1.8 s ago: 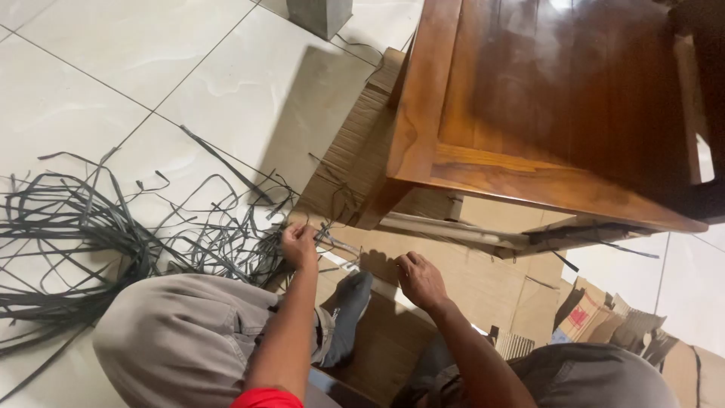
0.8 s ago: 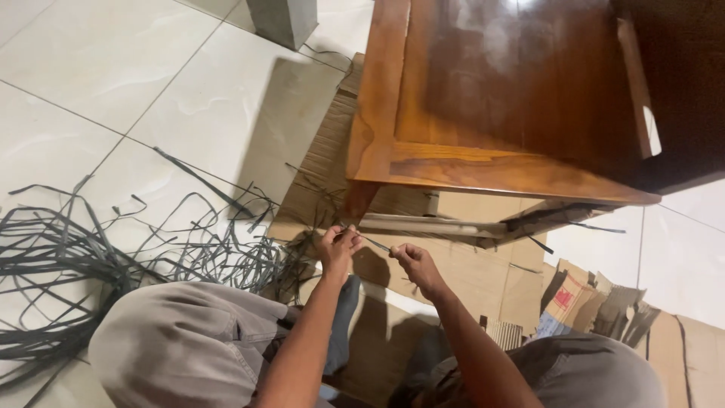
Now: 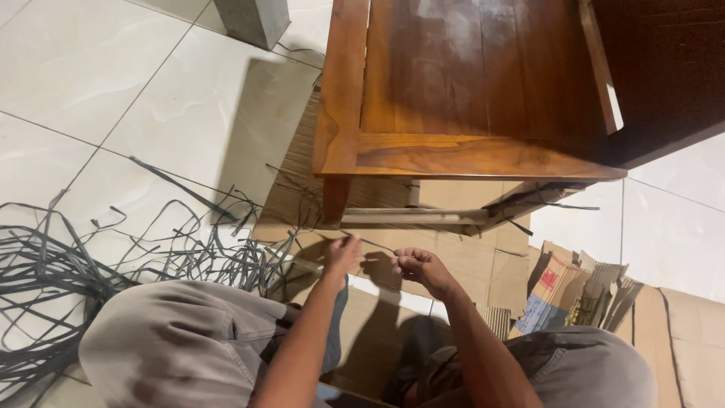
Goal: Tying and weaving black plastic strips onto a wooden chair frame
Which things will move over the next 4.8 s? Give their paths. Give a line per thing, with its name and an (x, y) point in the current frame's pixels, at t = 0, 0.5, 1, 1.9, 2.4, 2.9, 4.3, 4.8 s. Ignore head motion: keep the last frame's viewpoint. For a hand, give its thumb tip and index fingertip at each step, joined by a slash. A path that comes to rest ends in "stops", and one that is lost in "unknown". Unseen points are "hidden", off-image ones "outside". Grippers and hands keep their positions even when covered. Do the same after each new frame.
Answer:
short black plastic strip: (374, 245) (380, 249) (382, 254) (382, 253) (382, 258) (397, 265) (450, 248) (449, 257)
left hand: (347, 236)/(353, 243) (384, 253)/(383, 252) (380, 247)/(379, 248) (385, 248)/(381, 250) (382, 245)/(382, 248) (397, 277)/(396, 277) (439, 231)/(441, 230) (392, 223)/(424, 222)
right hand: (398, 260)/(398, 258) (386, 270)/(386, 267) (391, 268)/(393, 269) (384, 264)/(383, 260) (387, 275)/(386, 275) (395, 255)/(399, 261) (453, 249)/(447, 250) (459, 237)/(460, 244)

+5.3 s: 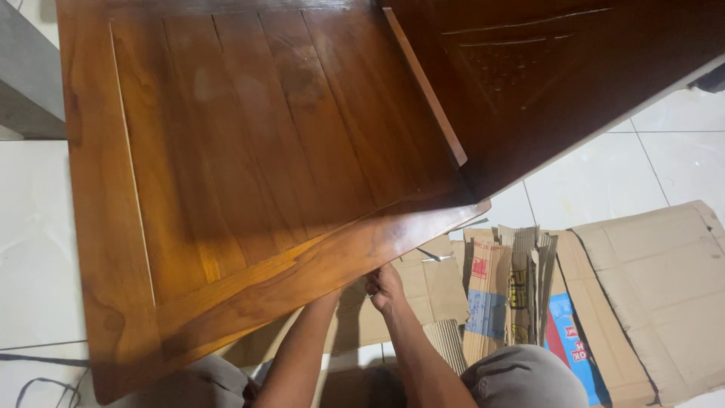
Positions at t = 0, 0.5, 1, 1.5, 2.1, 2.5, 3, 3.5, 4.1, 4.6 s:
short black plastic strip: (369, 286) (366, 283) (377, 257) (384, 253) (385, 259) (390, 255) (388, 246) (392, 244) (386, 242) (382, 244)
left hand: (280, 248)/(312, 245) (310, 234)/(329, 233) (363, 246)/(366, 236) (377, 252)/(374, 248) (391, 245)/(385, 240) (389, 251)/(385, 249) (386, 249)/(384, 247) (387, 248)/(383, 246) (377, 252)/(382, 249) (388, 242)/(370, 239)
right hand: (369, 254)/(374, 263) (367, 248)/(370, 259) (383, 256)/(378, 256) (390, 260)/(386, 259) (382, 268)/(379, 267) (388, 266)/(386, 265) (388, 259)/(388, 259) (394, 249)/(394, 247) (388, 251)/(385, 249) (390, 248)/(387, 247)

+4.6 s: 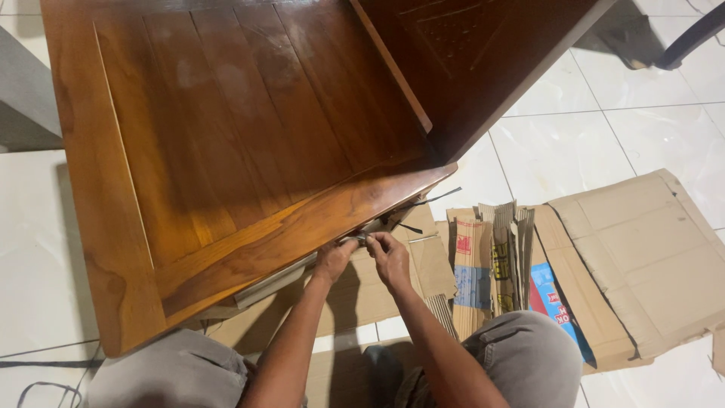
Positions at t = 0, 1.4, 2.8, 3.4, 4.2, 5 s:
left hand: (367, 236)/(352, 235) (345, 244)/(347, 246) (337, 234)/(338, 235) (357, 243)/(350, 243) (347, 256)/(350, 252) (351, 250)/(355, 242)
right hand: (369, 241)/(366, 240) (371, 259)/(371, 258) (370, 258)/(370, 260) (366, 250)/(364, 246) (358, 251)/(358, 249) (360, 248)/(366, 249)

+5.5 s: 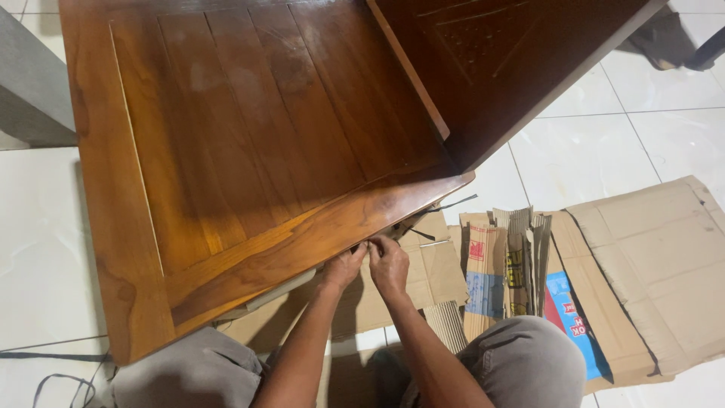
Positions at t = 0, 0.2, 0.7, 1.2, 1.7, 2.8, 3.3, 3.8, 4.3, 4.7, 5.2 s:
short black plastic strip: (368, 241) (367, 242) (367, 242) (367, 242) (368, 242) (368, 240) (371, 247) (367, 250) (364, 250) (345, 260) (345, 260)
left hand: (359, 251)/(364, 244) (363, 247)/(362, 240) (357, 251)/(362, 244) (357, 248)/(359, 243) (356, 249)/(361, 243) (363, 252)/(363, 243) (364, 243)/(352, 245) (361, 242)/(357, 244) (353, 245)/(358, 238) (334, 277)/(346, 265) (270, 347)/(273, 340)
right hand: (370, 246)/(370, 242) (370, 246)/(369, 242) (369, 246)/(370, 246) (369, 249)/(369, 245) (369, 245)/(368, 243) (370, 245)/(368, 246) (369, 258)/(371, 263) (365, 273)/(367, 279) (353, 318)/(353, 317) (334, 323)/(335, 323) (283, 350)/(283, 346)

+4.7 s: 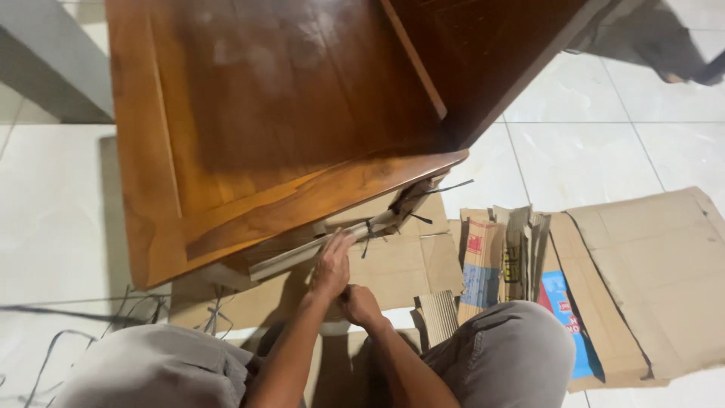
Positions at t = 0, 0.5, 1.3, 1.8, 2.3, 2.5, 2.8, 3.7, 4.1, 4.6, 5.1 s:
short black plastic strip: hidden hidden hidden (270, 306) (283, 299) (298, 292) (310, 292) (328, 273) (332, 275) (326, 276) (320, 284)
left hand: (343, 252)/(355, 241) (279, 318)/(282, 312) (229, 343)/(215, 328) (256, 290)/(251, 285) (277, 285)/(275, 283) (282, 281)/(281, 281) (299, 279)/(299, 276) (315, 246)/(313, 258) (307, 254)/(308, 262) (316, 256)/(316, 261) (312, 253)/(312, 257)
right hand: (340, 299)/(341, 301) (292, 320)/(291, 318) (267, 337)/(267, 331) (274, 291)/(275, 290) (286, 297)/(289, 301) (305, 293)/(307, 297) (304, 289)/(308, 288) (335, 275)/(332, 281) (337, 269)/(333, 274) (320, 256)/(323, 256) (321, 250)/(318, 254)

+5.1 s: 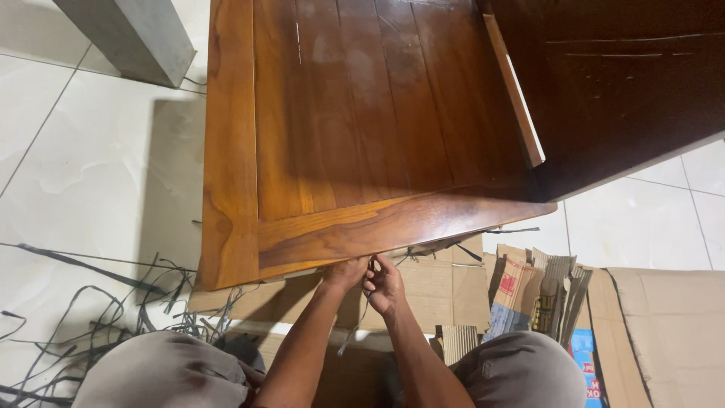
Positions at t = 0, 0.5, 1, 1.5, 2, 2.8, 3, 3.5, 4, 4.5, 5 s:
short black plastic strip: (369, 286) (366, 286) (375, 274) (376, 265) (374, 256) (374, 257) (374, 260) (374, 259) (378, 260) (378, 262) (372, 260)
left hand: (365, 253)/(362, 256) (367, 262)/(365, 262) (361, 255)/(361, 258) (363, 250)/(370, 247) (375, 255)/(360, 262) (370, 254)/(364, 259) (367, 255)/(365, 259) (363, 251)/(361, 252) (369, 244)/(367, 246) (374, 255)/(379, 251) (373, 260)/(363, 261)
right hand: (378, 252)/(375, 256) (376, 250)/(369, 252) (377, 257)/(370, 263) (373, 267)/(371, 269) (386, 237)/(380, 244) (379, 259)/(389, 249) (368, 261)/(375, 249) (376, 258)/(372, 266) (378, 273)/(376, 277) (382, 267)/(385, 266) (377, 264)/(375, 260)

